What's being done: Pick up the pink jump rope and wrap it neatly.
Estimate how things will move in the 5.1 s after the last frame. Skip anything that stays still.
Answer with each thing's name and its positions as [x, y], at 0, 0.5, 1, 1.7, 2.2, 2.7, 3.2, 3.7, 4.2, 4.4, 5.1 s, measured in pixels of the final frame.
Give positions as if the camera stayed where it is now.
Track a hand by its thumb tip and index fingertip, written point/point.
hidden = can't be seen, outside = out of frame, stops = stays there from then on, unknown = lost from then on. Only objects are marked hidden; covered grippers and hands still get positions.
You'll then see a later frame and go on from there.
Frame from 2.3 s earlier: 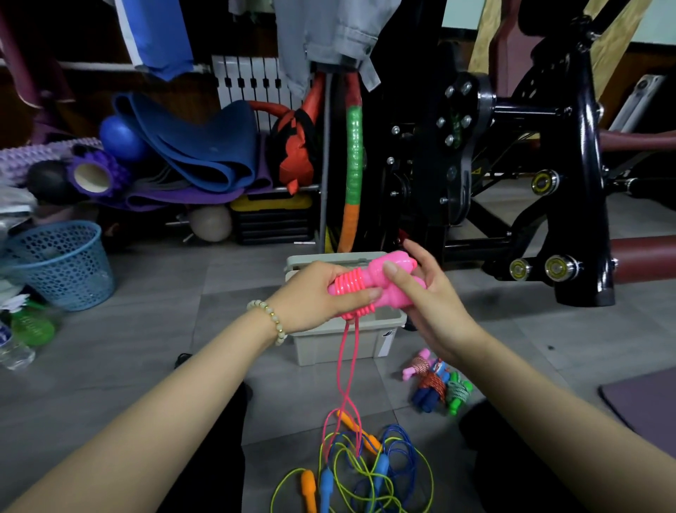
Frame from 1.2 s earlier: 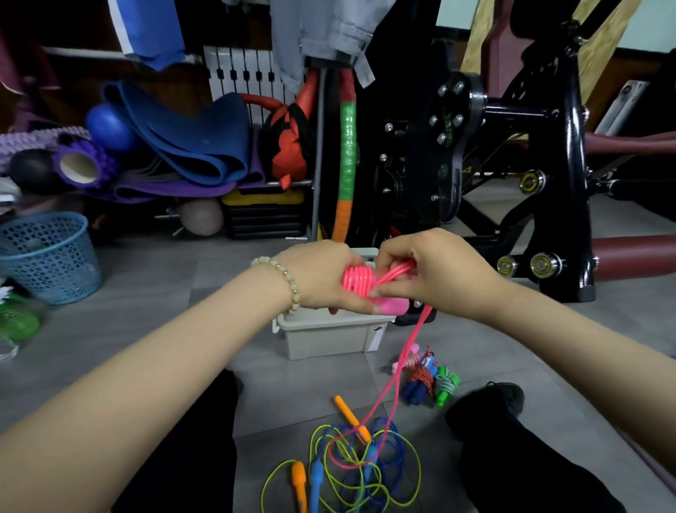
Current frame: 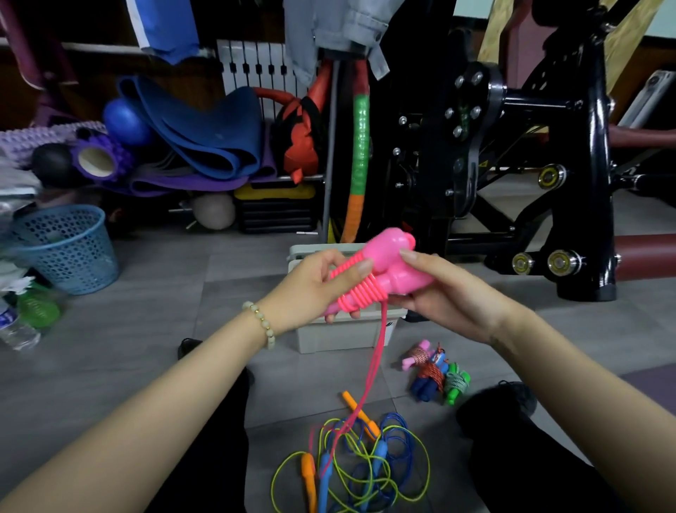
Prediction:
pink jump rope: [370, 279] [345, 247] [372, 297] [381, 329] [391, 328] [380, 316] [372, 293] [369, 285] [357, 264] [361, 276] [390, 326]
left hand: [369, 266]/[361, 276] [341, 225]/[344, 251] [368, 257]/[356, 302] [390, 337]/[366, 329] [394, 322]/[370, 319] [386, 301]/[376, 295] [371, 268]/[382, 274] [375, 273]/[379, 285] [352, 248]/[356, 275] [365, 260]/[355, 290] [396, 343]/[376, 327]
right hand: [398, 257]/[359, 260] [378, 284]/[370, 307] [376, 251]/[389, 279] [388, 318]/[377, 300] [377, 306]/[402, 303] [393, 262]/[360, 284] [372, 297]/[373, 307] [375, 292]/[371, 309] [369, 314]/[365, 333] [366, 299]/[371, 319] [368, 310]/[381, 302]

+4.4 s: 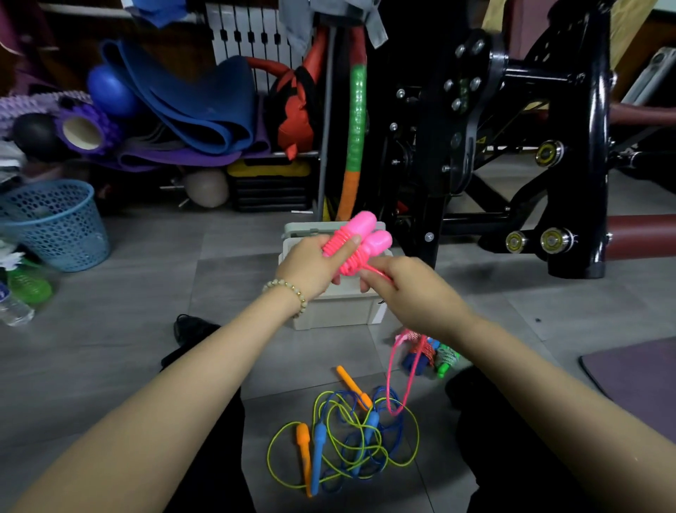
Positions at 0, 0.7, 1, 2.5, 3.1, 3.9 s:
pink jump rope: [355, 248] [382, 295] [388, 298] [369, 276] [352, 255] [351, 268]
left hand: [359, 232]/[349, 263] [388, 312]/[368, 298] [395, 293]/[359, 290] [359, 252]/[356, 286] [348, 237]/[344, 252] [355, 243]/[342, 278]
right hand: [359, 270]/[364, 289] [361, 279]/[374, 272] [361, 274]/[394, 275] [413, 230]/[349, 263] [355, 289]/[351, 306] [358, 256]/[361, 291]

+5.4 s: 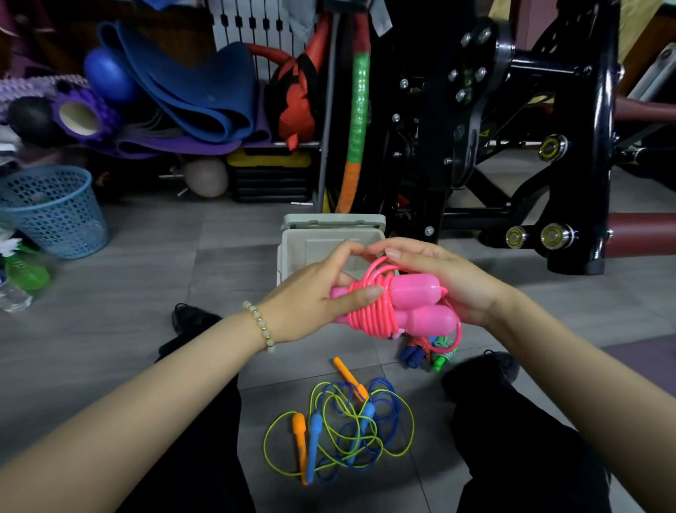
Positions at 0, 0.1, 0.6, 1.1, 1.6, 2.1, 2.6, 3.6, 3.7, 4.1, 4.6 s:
pink jump rope: [384, 305] [381, 302] [377, 292] [372, 264] [369, 277] [354, 278] [357, 275] [357, 298] [361, 302] [368, 313] [362, 311]
left hand: [386, 288]/[380, 261] [381, 282]/[382, 238] [360, 268]/[379, 255] [353, 241]/[354, 264] [379, 258]/[375, 272] [354, 263]/[352, 277] [349, 261]/[359, 263] [365, 289]/[373, 284] [368, 294]/[373, 288] [377, 302]/[381, 298] [373, 292]/[371, 278]
right hand: [390, 255]/[368, 261] [390, 247]/[364, 258] [434, 256]/[360, 280] [360, 265]/[370, 290] [369, 281]/[383, 301] [382, 275]/[377, 285] [377, 275]/[371, 270] [373, 286]/[374, 293] [374, 292]/[377, 297] [387, 296]/[385, 296] [375, 298]/[371, 295]

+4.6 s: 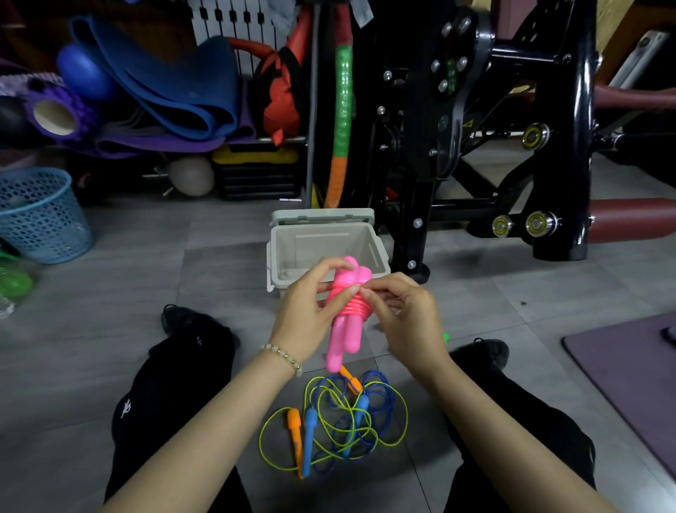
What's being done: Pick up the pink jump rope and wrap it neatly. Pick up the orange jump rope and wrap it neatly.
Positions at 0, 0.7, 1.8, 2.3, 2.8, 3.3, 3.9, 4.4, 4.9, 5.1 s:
pink jump rope: [350, 304] [359, 298] [343, 293] [347, 291] [346, 277] [375, 282] [402, 305] [375, 330] stops
orange-handled jump rope with yellow cord: [334, 418] [334, 418] [334, 418] [334, 418] [334, 418] [334, 418] [334, 418] [335, 409] [342, 384] [352, 332]
left hand: [360, 284]/[357, 271] [361, 277]/[351, 261] [343, 264]/[350, 279] [360, 267]/[361, 274] [354, 248]/[351, 268] [381, 256]/[383, 263] [367, 290]/[363, 296] [340, 352]/[332, 350] [352, 332]/[351, 327] [353, 303]/[351, 300]
right hand: [362, 290]/[357, 287] [370, 287]/[371, 285] [355, 288]/[359, 291] [353, 291]/[363, 295] [367, 289]/[367, 299] [388, 276]/[382, 279] [400, 301]/[402, 306] [374, 328]/[379, 334] [374, 323]/[374, 327] [364, 325]/[358, 335]

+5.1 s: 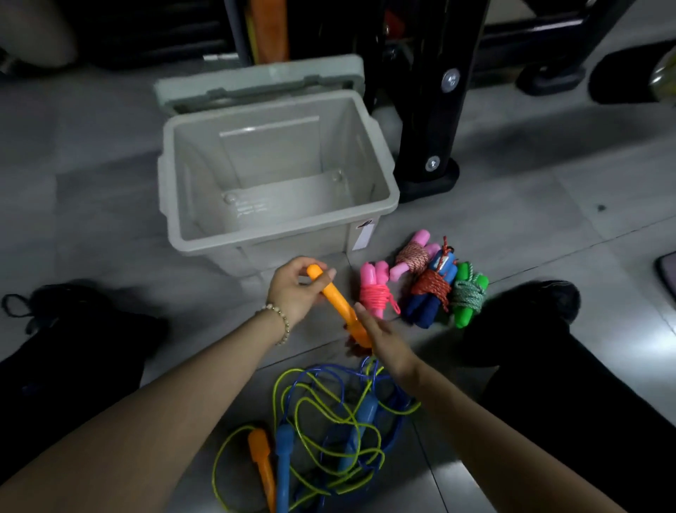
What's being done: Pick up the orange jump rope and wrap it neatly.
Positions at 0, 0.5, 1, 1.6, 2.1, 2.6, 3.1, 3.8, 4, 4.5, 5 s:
orange-handled jump rope with yellow cord: [334, 323] [350, 387] hidden hidden hidden hidden hidden hidden hidden hidden hidden
left hand: [332, 270]/[326, 268] [394, 415]/[334, 351] unknown
right hand: [355, 308]/[345, 328] [425, 303]/[423, 354] unknown

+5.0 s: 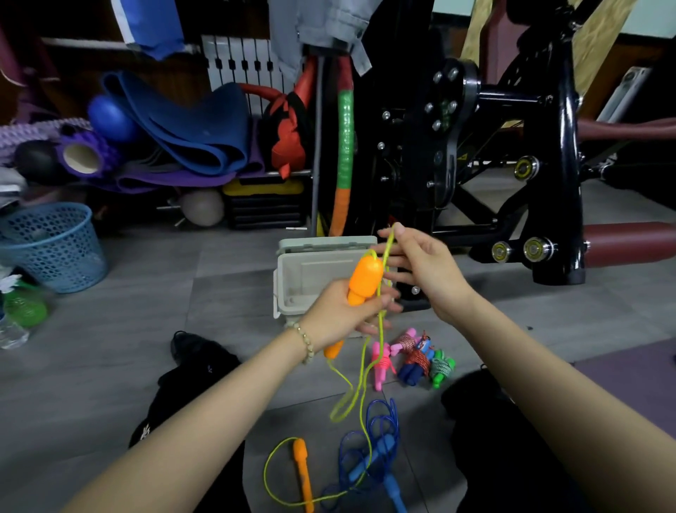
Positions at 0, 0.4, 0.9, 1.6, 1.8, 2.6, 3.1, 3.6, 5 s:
orange-handled jump rope with yellow cord: [357, 301] [312, 251] [333, 282] [339, 289] [324, 251] [322, 274] [348, 352] [354, 365] [367, 347]
left hand: [388, 295]/[397, 292] [331, 196]/[339, 197] [365, 262]/[376, 254] [370, 268]/[377, 265] [349, 195]/[354, 193] [339, 213]/[348, 214] [363, 320]/[366, 315] [359, 343]/[373, 350] [387, 355]/[393, 355]
right hand: [395, 226]/[376, 235] [374, 323]/[366, 331] [387, 228]/[362, 240] [383, 224]/[363, 233] [360, 297]/[343, 305] [354, 314]/[339, 321] [373, 280]/[357, 280] [380, 330]/[377, 320] [359, 319]/[374, 292]

